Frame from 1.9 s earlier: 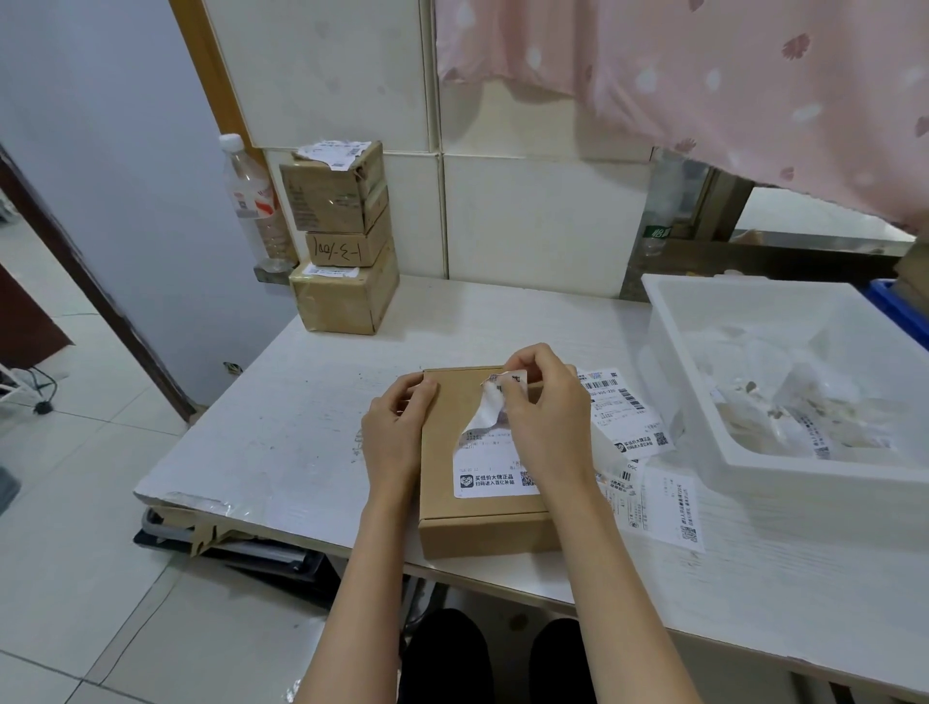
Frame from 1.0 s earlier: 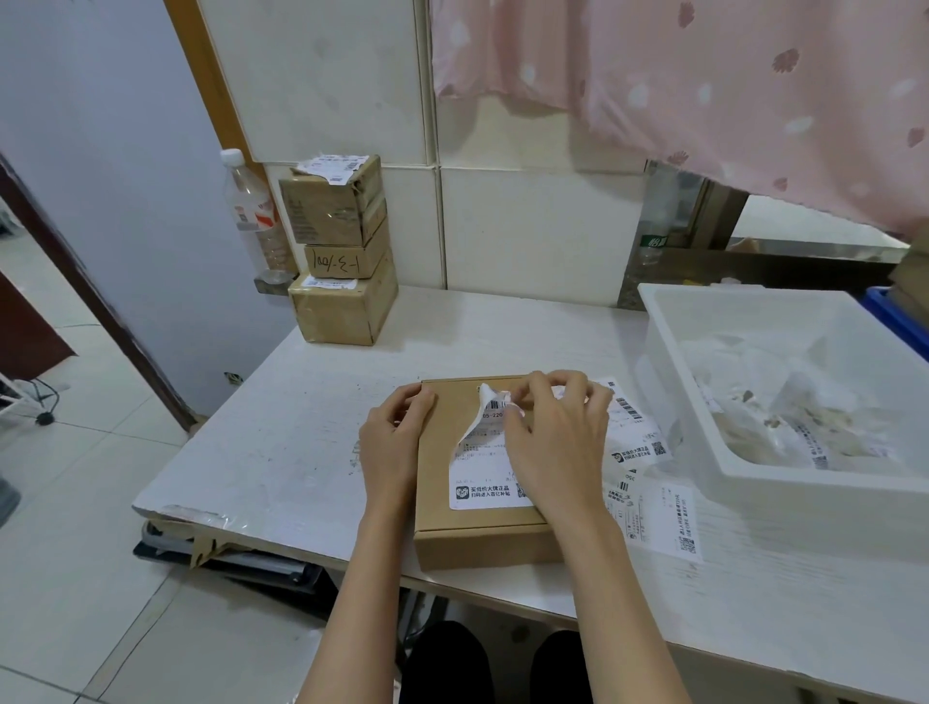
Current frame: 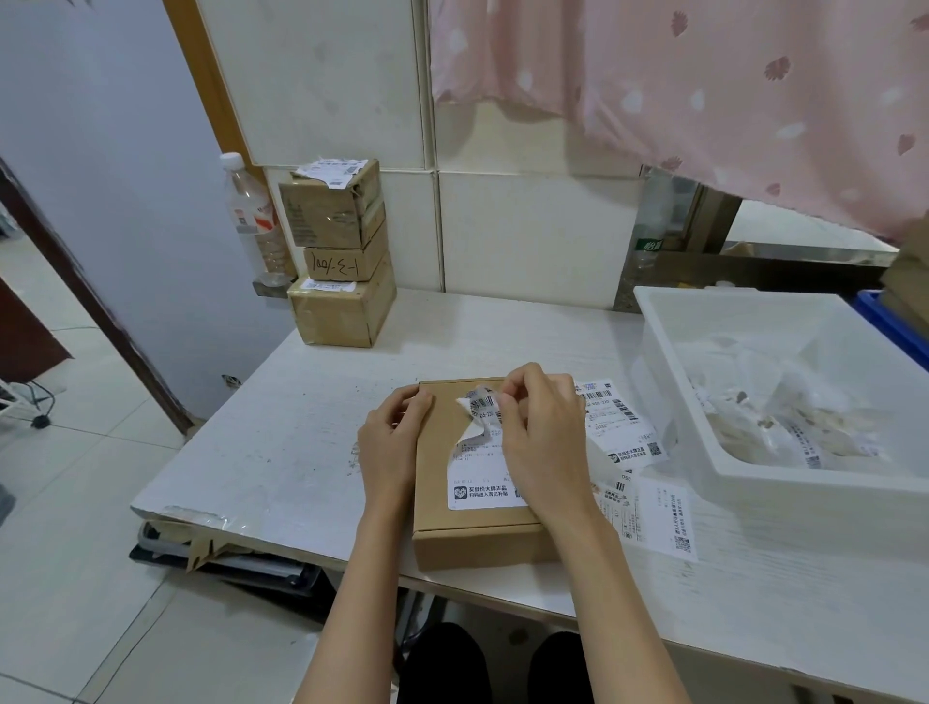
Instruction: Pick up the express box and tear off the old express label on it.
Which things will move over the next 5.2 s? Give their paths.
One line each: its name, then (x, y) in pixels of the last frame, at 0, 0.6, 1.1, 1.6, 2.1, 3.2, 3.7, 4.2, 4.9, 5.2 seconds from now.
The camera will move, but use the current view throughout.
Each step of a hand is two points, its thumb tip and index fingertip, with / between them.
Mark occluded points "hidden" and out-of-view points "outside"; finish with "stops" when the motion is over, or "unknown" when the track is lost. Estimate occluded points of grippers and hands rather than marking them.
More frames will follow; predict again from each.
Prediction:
old wrinkled shipping label: (482, 453) (483, 448) (479, 451) (490, 448) (481, 445) (487, 435) (481, 430) stops
right hand: (501, 392)/(501, 399) (519, 406)/(524, 424) (500, 409)/(503, 422) (571, 391)/(557, 381) (460, 445)/(441, 451) (435, 476)/(488, 483) (460, 466)/(471, 473) (465, 484)/(481, 489) (435, 452)/(485, 460) (469, 446)/(485, 459)

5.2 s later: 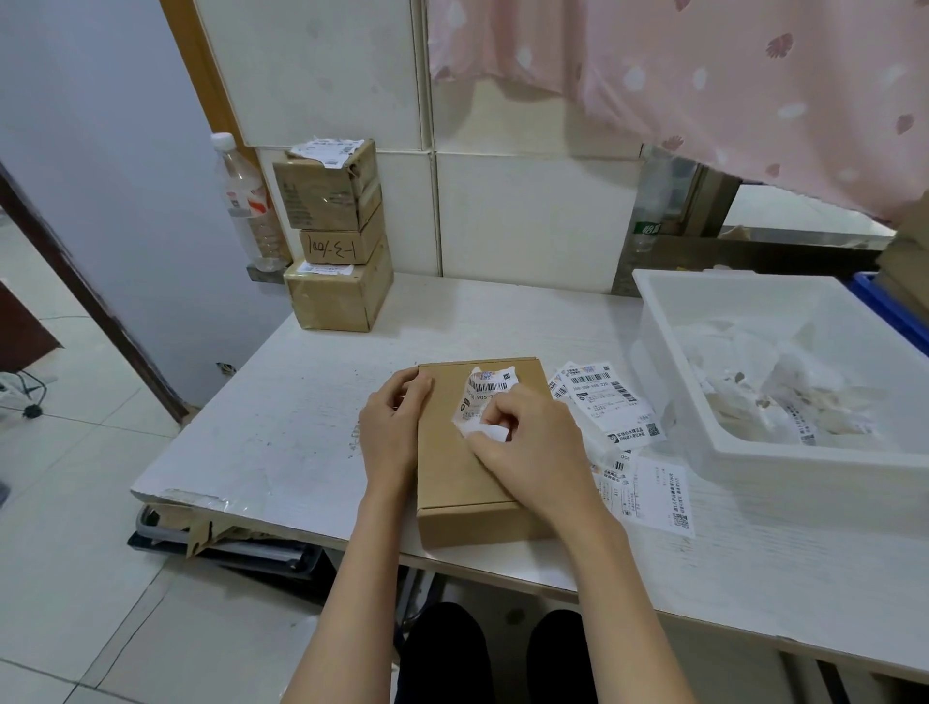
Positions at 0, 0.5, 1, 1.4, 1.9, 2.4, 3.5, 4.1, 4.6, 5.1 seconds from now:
right hand: (470, 426)/(486, 439) (465, 419)/(488, 436) (482, 406)/(496, 426) (496, 396)/(510, 421) (456, 414)/(498, 435) (464, 419)/(496, 440) (495, 425)/(503, 441) (506, 426)/(516, 432) (498, 437)/(505, 426) (515, 419)/(520, 422)

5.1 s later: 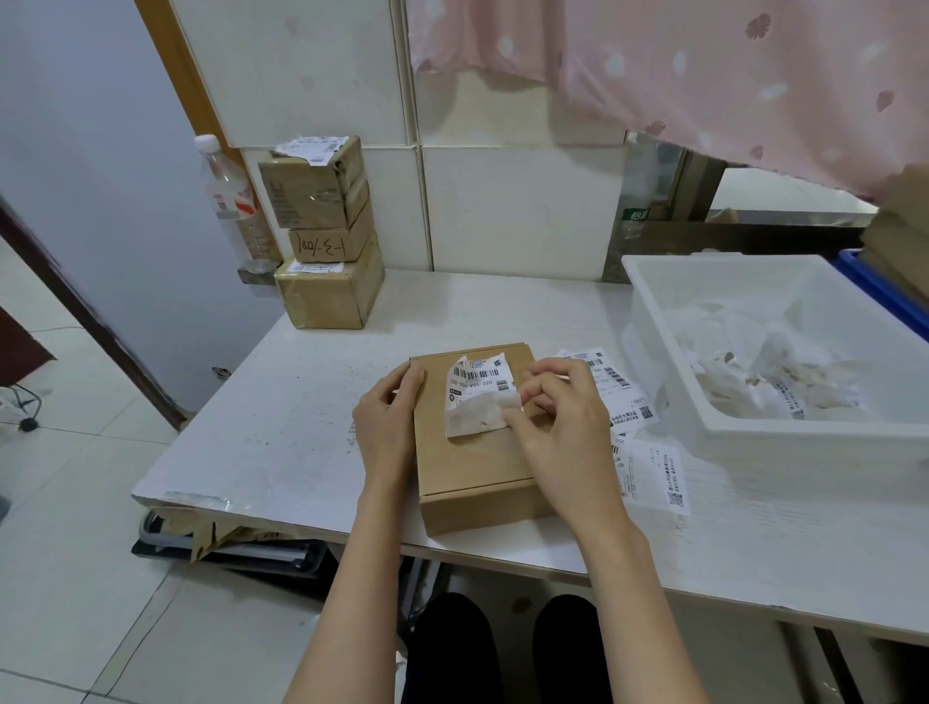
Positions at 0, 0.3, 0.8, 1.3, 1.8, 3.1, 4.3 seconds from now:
right hand: (509, 407)/(515, 409) (492, 424)/(501, 401) (506, 406)/(508, 409) (495, 414)/(508, 423) (500, 420)/(494, 406) (530, 407)/(507, 397) (504, 405)/(525, 367)

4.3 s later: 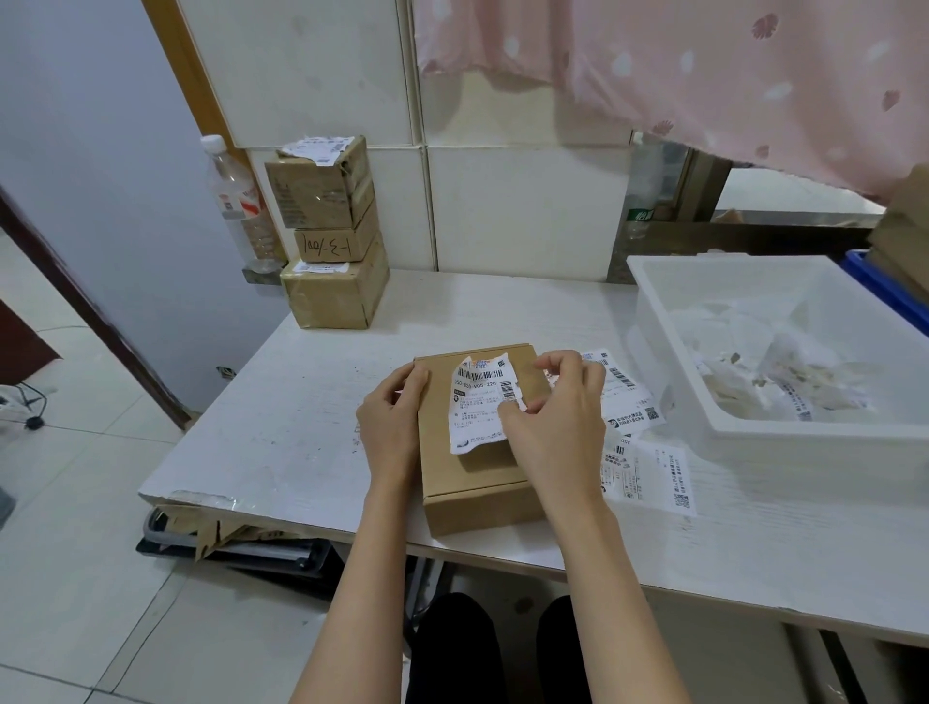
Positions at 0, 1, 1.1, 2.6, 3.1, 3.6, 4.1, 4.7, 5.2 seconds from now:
old wrinkled shipping label: (483, 404) (481, 397) (480, 397) (482, 398) (477, 396) (475, 395) (491, 386) (494, 382) (510, 372)
right hand: (510, 405)/(531, 367) (496, 396)/(488, 368) (498, 393)/(495, 359) (494, 401)/(480, 369) (465, 374)/(485, 375) (455, 438)/(470, 433) (500, 387)/(511, 391) (512, 396)/(516, 396) (514, 385)/(517, 383)

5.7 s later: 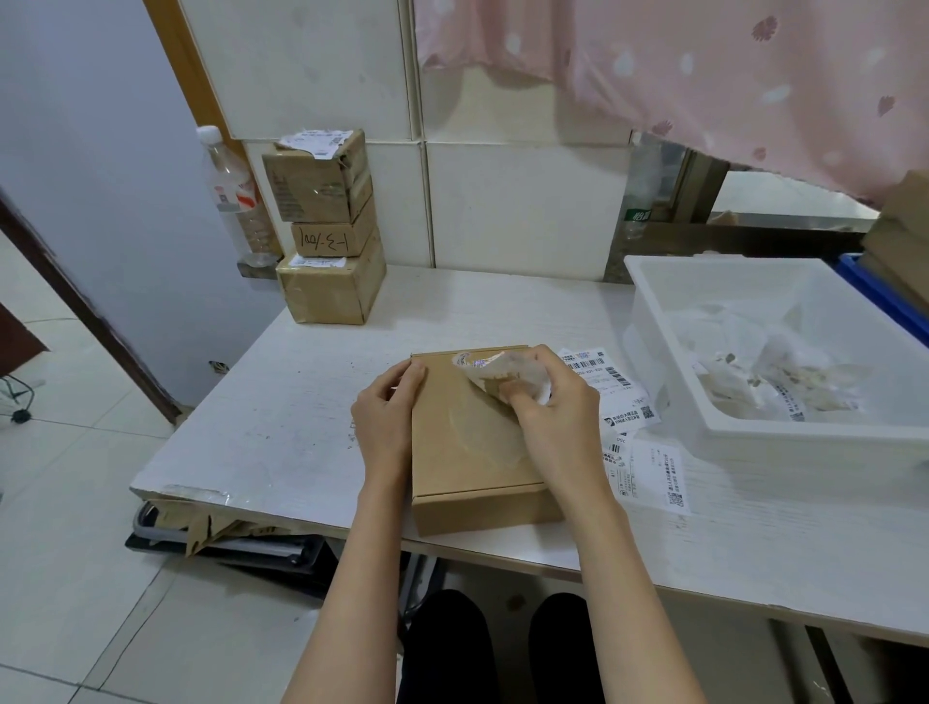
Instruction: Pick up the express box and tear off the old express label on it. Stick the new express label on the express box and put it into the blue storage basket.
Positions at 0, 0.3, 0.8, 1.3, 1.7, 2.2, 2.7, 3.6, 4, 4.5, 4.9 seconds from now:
flat brown cardboard box: (485, 440) (485, 440) (484, 439) (484, 438) (484, 437) (485, 438) (485, 437) hidden hidden (470, 412) (470, 412)
old wrinkled shipping label: (505, 373) (509, 372) (496, 373) (490, 375) (503, 367) (507, 367) (512, 368) (393, 395) (438, 355) (807, 271) (840, 319)
right hand: (503, 380)/(497, 371) (504, 376)/(502, 377) (499, 384)/(495, 382) (508, 393)/(491, 387) (505, 382)/(500, 381) (509, 377)/(508, 379) (516, 383)/(511, 379) (381, 394)/(377, 393) (437, 354)/(436, 350) (787, 286)/(806, 273) (833, 339)/(838, 321)

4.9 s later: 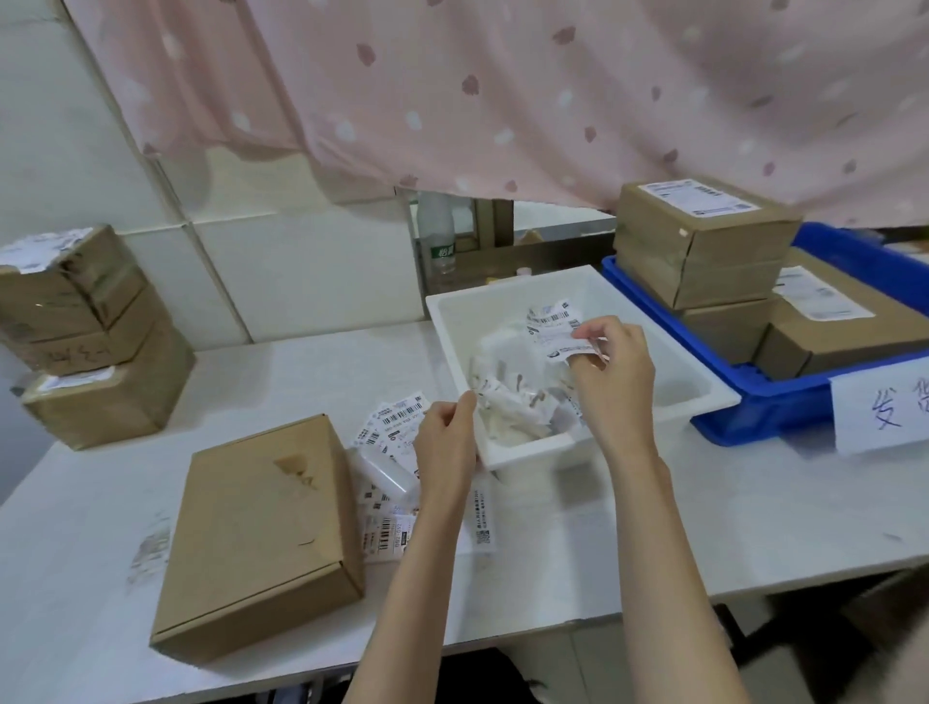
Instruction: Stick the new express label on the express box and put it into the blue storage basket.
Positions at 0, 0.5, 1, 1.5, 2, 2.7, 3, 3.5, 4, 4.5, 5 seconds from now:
old wrinkled shipping label: (560, 335) (564, 357) (543, 360) (543, 360) (543, 360) (543, 360) (543, 360) (543, 360) (543, 360) hidden hidden
new white shipping label: (406, 430) (406, 430) (406, 430) (379, 448) (390, 437) (384, 452) (382, 466) (380, 467) (366, 511) (369, 510) (383, 478)
glossy white label backing sheet: hidden hidden hidden hidden hidden hidden hidden hidden (395, 390) (482, 339) (499, 317)
left hand: (468, 393)/(475, 416) (473, 393)/(474, 418) (431, 395)/(463, 413) (341, 415)/(384, 433) (356, 446)/(357, 423) (362, 429)/(373, 440) (362, 428)/(370, 432) (371, 417)/(374, 436) (352, 420)/(352, 441) (349, 438)/(351, 456) (350, 431)/(349, 422)
right hand: (574, 348)/(573, 333) (567, 383)/(564, 353) (490, 367)/(560, 325) (404, 423)/(373, 407) (392, 449)/(411, 411) (382, 438)/(376, 431) (374, 425)/(370, 422) (377, 406)/(370, 418) (419, 359)/(409, 376) (540, 328)/(523, 321) (542, 323)/(531, 317)

